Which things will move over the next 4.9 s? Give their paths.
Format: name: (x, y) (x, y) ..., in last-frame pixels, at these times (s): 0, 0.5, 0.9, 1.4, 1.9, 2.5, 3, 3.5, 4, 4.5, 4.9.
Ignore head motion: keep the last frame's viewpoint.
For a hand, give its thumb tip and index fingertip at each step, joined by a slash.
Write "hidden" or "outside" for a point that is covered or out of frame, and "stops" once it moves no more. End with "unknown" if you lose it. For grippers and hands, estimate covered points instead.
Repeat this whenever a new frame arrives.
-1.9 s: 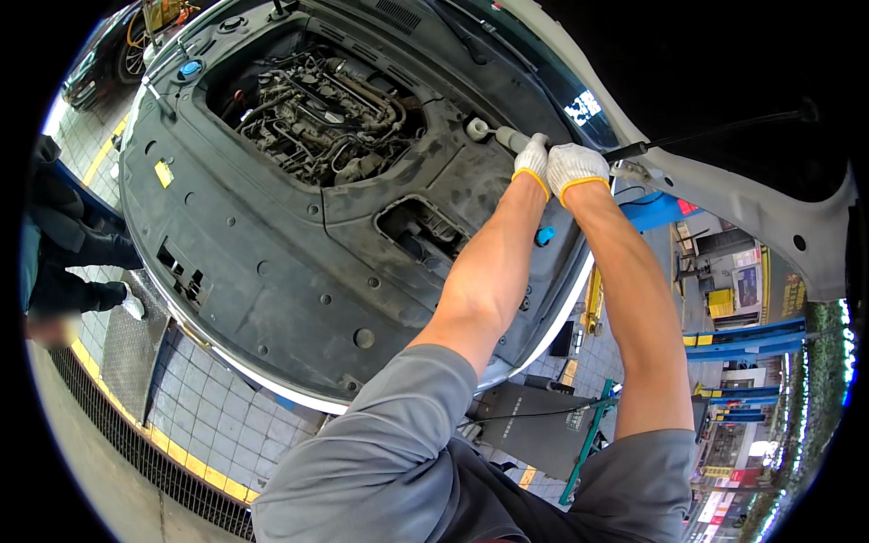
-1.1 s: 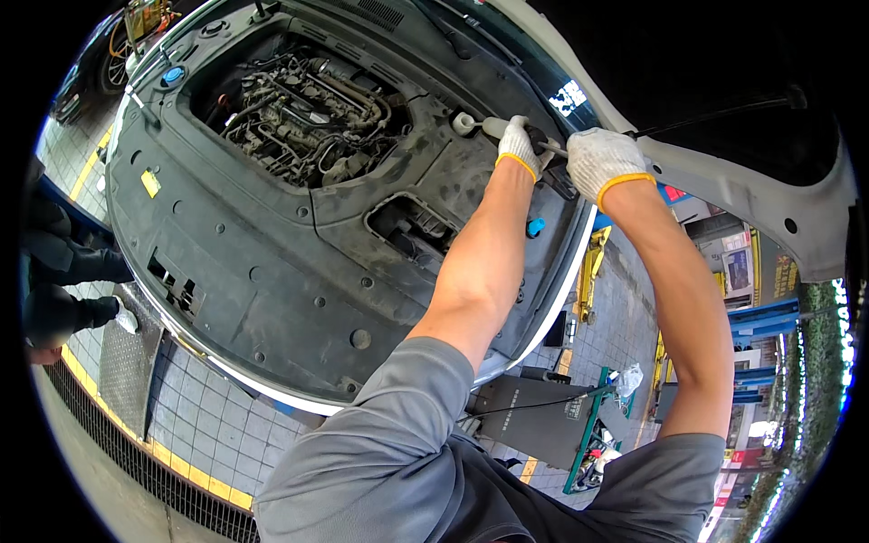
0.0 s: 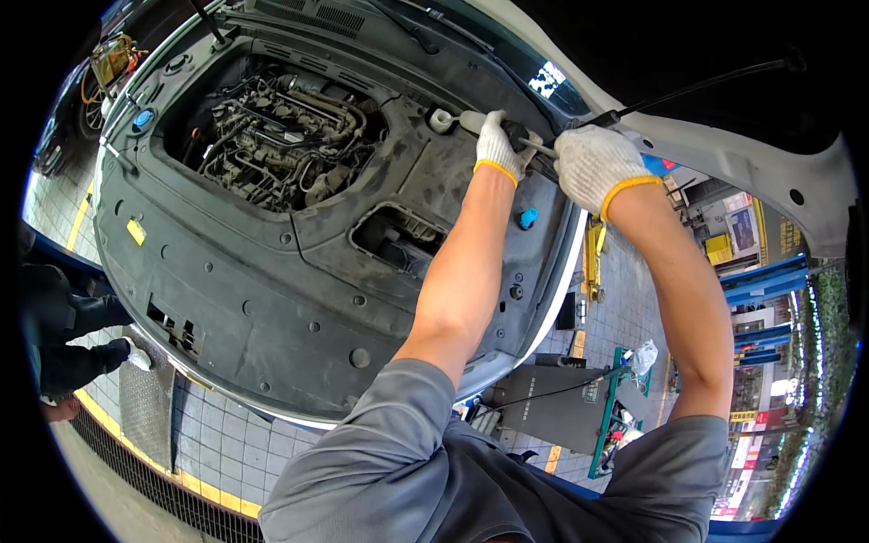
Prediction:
large translucent fluid syringe: (483, 126) (505, 147) (500, 181) (465, 204) (470, 212) (372, 410) outside outside outside outside (298, 533)
left hand: (502, 110)/(512, 122) (522, 135)/(536, 155) (521, 186)/(522, 202) (482, 225)/(461, 230) (486, 248)/(459, 235) (471, 448)/(434, 413) outside outside outside outside outside
right hand: (569, 157)/(570, 159) (583, 216)/(591, 219) (549, 279)/(550, 269) (477, 320)/(470, 304) (471, 341)/(460, 329) (456, 424)/(440, 411) (410, 500)/(395, 499) (329, 528)/(317, 515) (262, 486)/(255, 476) (234, 470)/(233, 460) (371, 444)/(367, 450)

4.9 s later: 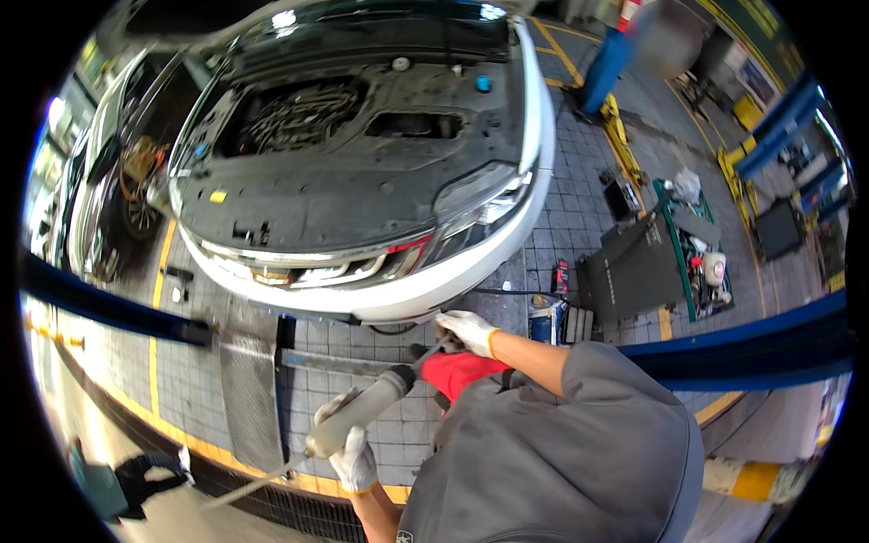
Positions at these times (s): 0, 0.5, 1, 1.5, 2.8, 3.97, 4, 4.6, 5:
large translucent fluid syringe: (361, 410) (501, 266) (586, 164) (601, 125) (642, 222) (620, 251) (618, 252) hidden hidden
left hand: (361, 431)/(335, 403) (553, 253)/(539, 233) (597, 164)/(585, 154) (610, 127)/(601, 120) (646, 224)/(641, 226) (620, 252)/(618, 252) (619, 253)/(617, 253) (608, 243)/(601, 237) (588, 197)/(587, 196)
right hand: (437, 318)/(436, 328) (551, 314)/(544, 327) (611, 312)/(603, 316) (592, 345)/(583, 350) (513, 203)/(507, 202) (607, 207)/(597, 219) (612, 208)/(602, 221) (588, 198)/(579, 204) (570, 192)/(564, 197)

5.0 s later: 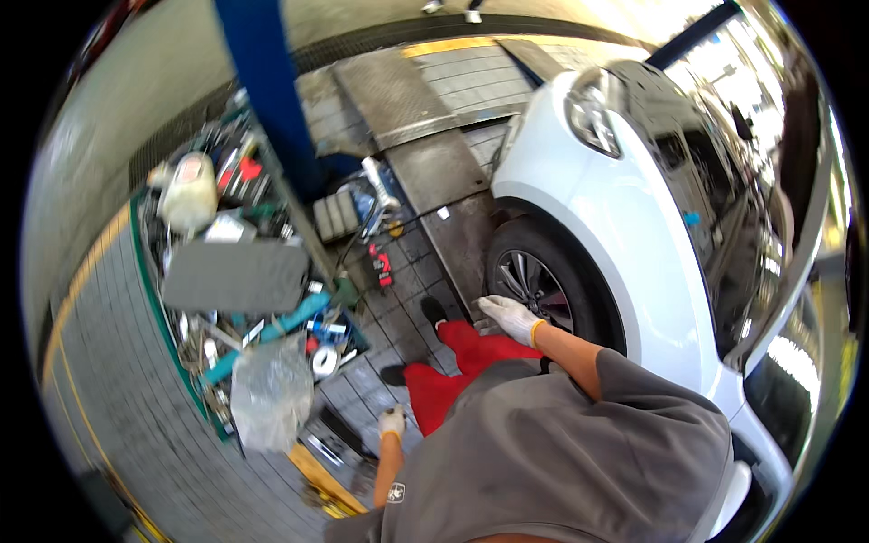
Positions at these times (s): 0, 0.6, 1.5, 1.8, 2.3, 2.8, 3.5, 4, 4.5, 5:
blue reservoir cap: (691, 219) (691, 219) (691, 219) (691, 219) (691, 219) (691, 219) (676, 248) (701, 203) (718, 246) (714, 255)
left hand: (397, 401)/(396, 410) (451, 169)/(446, 183) (525, 5)/(521, 29) (578, 40)/(583, 52) (615, 87)/(611, 92) (600, 88)/(594, 92) (611, 89)/(607, 93) (640, 117)/(636, 118) (630, 111)/(630, 112) (629, 106)/(631, 108)
right hand: (480, 299)/(473, 304) (468, 182)/(442, 180) (535, 49)/(530, 45) (564, 61)/(566, 60) (619, 143)/(622, 152) (670, 257)/(693, 268) (658, 282)/(663, 282) (685, 227)/(690, 242) (706, 263)/(711, 275) (701, 271)/(710, 280)

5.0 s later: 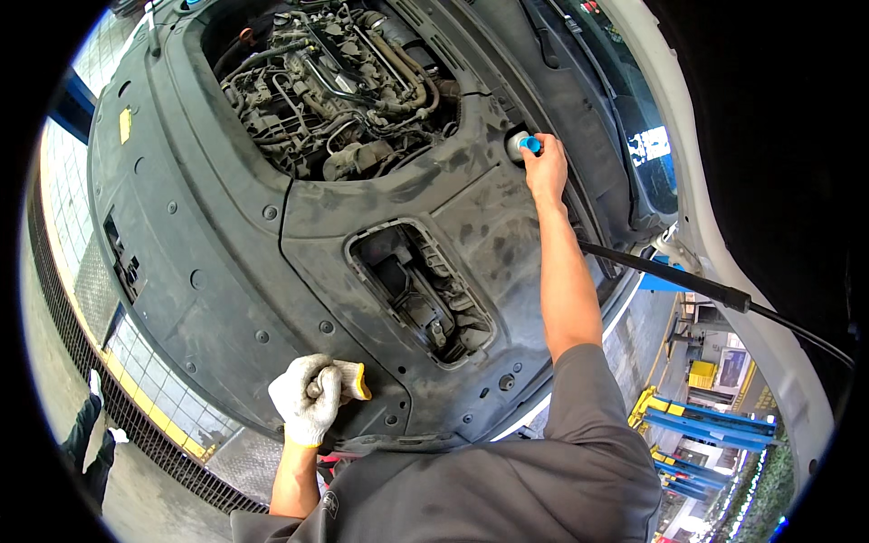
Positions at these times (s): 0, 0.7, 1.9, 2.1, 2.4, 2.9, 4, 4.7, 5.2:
blue reservoir cap: (531, 144) (526, 146) (520, 139) (525, 146) (534, 162) stops
left hand: (326, 370)/(325, 363) (326, 368)/(323, 361) (333, 364)/(326, 356) (349, 354)/(340, 345) (355, 332)/(343, 323) (290, 437)/(300, 420) (335, 507)/(338, 498) (301, 533)/(303, 528) (296, 530)/(281, 524)
right hand: (521, 149)/(536, 137) (517, 157)/(524, 151) (524, 147)/(525, 147) (530, 152)/(532, 148) (484, 175)/(510, 141) outside unknown

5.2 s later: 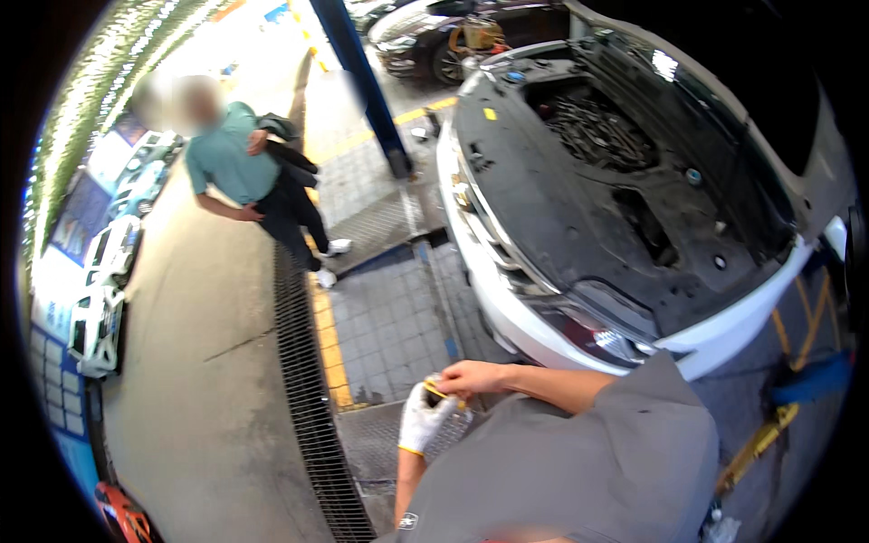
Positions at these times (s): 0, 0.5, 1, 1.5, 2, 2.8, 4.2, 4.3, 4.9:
left hand: (452, 398)/(440, 391) (431, 392)/(425, 393) (421, 384)/(422, 386) (465, 361)/(467, 368) (384, 394)/(385, 383) (445, 411)/(445, 404) (532, 344)/(527, 351) (525, 356)/(519, 358) (445, 441)/(453, 448)
right hand: (439, 384)/(444, 396) (434, 386)/(443, 384) (419, 362)/(438, 373) (432, 342)/(421, 344) (389, 288)/(383, 282) (350, 422)/(336, 419) (485, 263)/(453, 258) (467, 290)/(442, 285) (349, 410)/(336, 405)

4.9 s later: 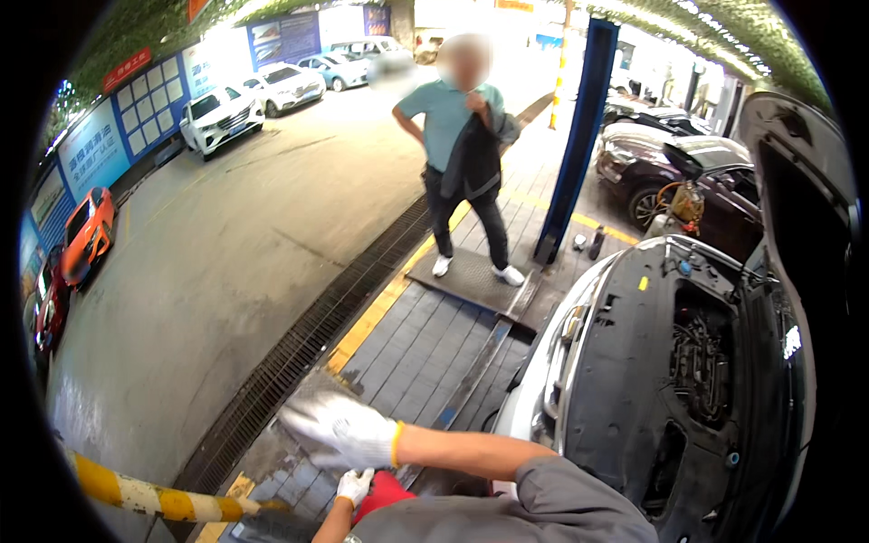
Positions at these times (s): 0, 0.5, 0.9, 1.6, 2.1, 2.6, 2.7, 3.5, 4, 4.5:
left hand: (368, 471)/(368, 480) (302, 476)/(299, 481) (315, 464)/(320, 473) (314, 500)/(324, 509) (292, 468)/(302, 475) (256, 481)/(267, 488) (249, 481)/(262, 486) (228, 467)/(238, 468) (141, 467)/(152, 472) (177, 476)/(183, 472)
right hand: (340, 389)/(334, 375) (489, 189)/(499, 176) (227, 316)/(233, 289) (475, 410)/(482, 417) (279, 343)/(282, 344) (299, 356)/(308, 357) (294, 357)/(304, 358) (143, 414)/(148, 414) (172, 390)/(175, 388) (116, 487)/(119, 489)

